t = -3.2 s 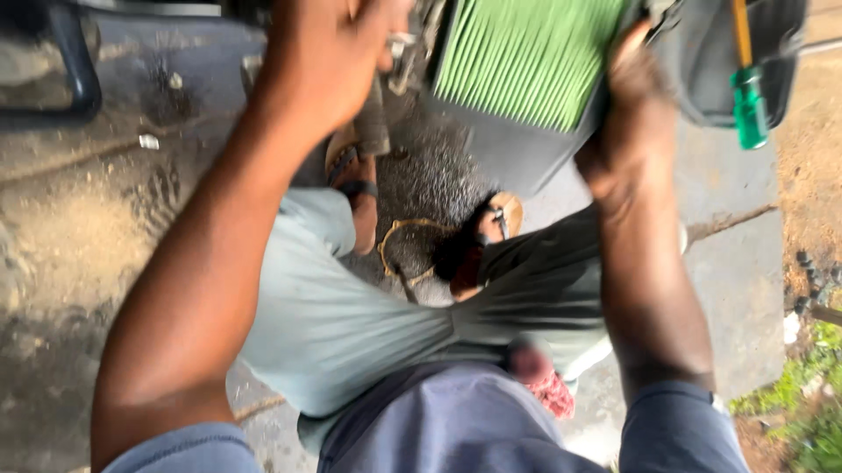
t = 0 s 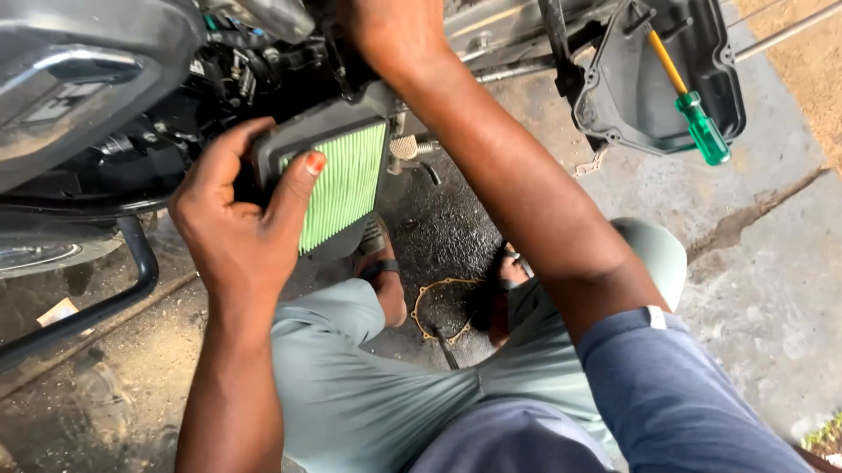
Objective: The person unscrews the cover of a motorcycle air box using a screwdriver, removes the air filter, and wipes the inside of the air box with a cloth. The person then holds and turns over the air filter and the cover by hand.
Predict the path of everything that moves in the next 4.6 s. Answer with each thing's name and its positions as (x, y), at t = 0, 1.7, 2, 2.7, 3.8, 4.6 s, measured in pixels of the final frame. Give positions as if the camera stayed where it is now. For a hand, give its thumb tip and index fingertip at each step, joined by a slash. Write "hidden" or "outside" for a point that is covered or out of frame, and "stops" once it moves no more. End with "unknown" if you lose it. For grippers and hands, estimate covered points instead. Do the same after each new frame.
green pleated air filter with black frame: (331, 177) (345, 233) (360, 219) (344, 223) (358, 141) (396, 190)
pinkish-red cloth rag: hidden (365, 31) hidden hidden (549, 109) (405, 100)
left hand: (314, 158)/(274, 125) (377, 218)/(338, 184) (380, 220)/(341, 183) (356, 201)/(319, 165) (327, 176)/(279, 141) (381, 177)/(354, 149)

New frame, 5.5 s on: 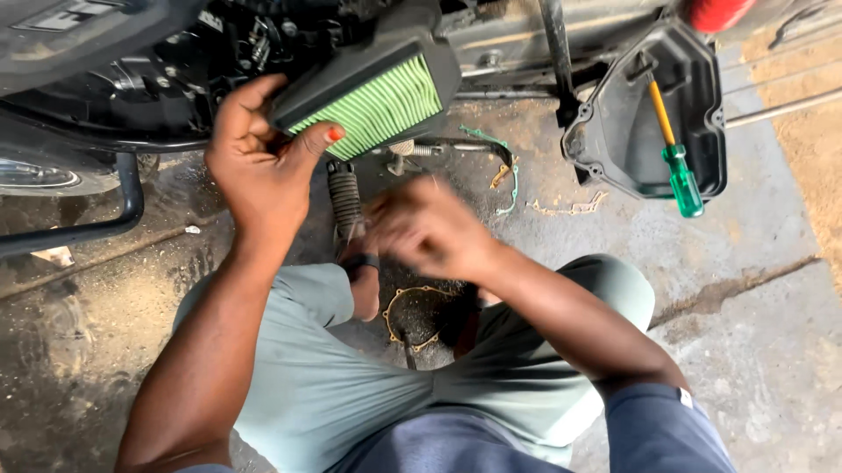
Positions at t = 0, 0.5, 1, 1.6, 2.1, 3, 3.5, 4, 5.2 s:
green pleated air filter with black frame: (368, 100) (428, 1) (411, 24) (470, 13) outside outside outside (497, 28) hidden
pinkish-red cloth rag: (375, 223) (495, 59) (519, 41) (575, 66) (649, 4) (533, 21) outside (625, 24) hidden
left hand: (331, 121)/(282, 78) outside outside/(301, 12) (440, 74)/(429, 55) outside/(305, 13) outside unknown
right hand: (388, 240)/(394, 227) (482, 15)/outside (520, 12)/(521, 15) (562, 24)/(571, 26) outside (535, 9)/outside outside outside unknown

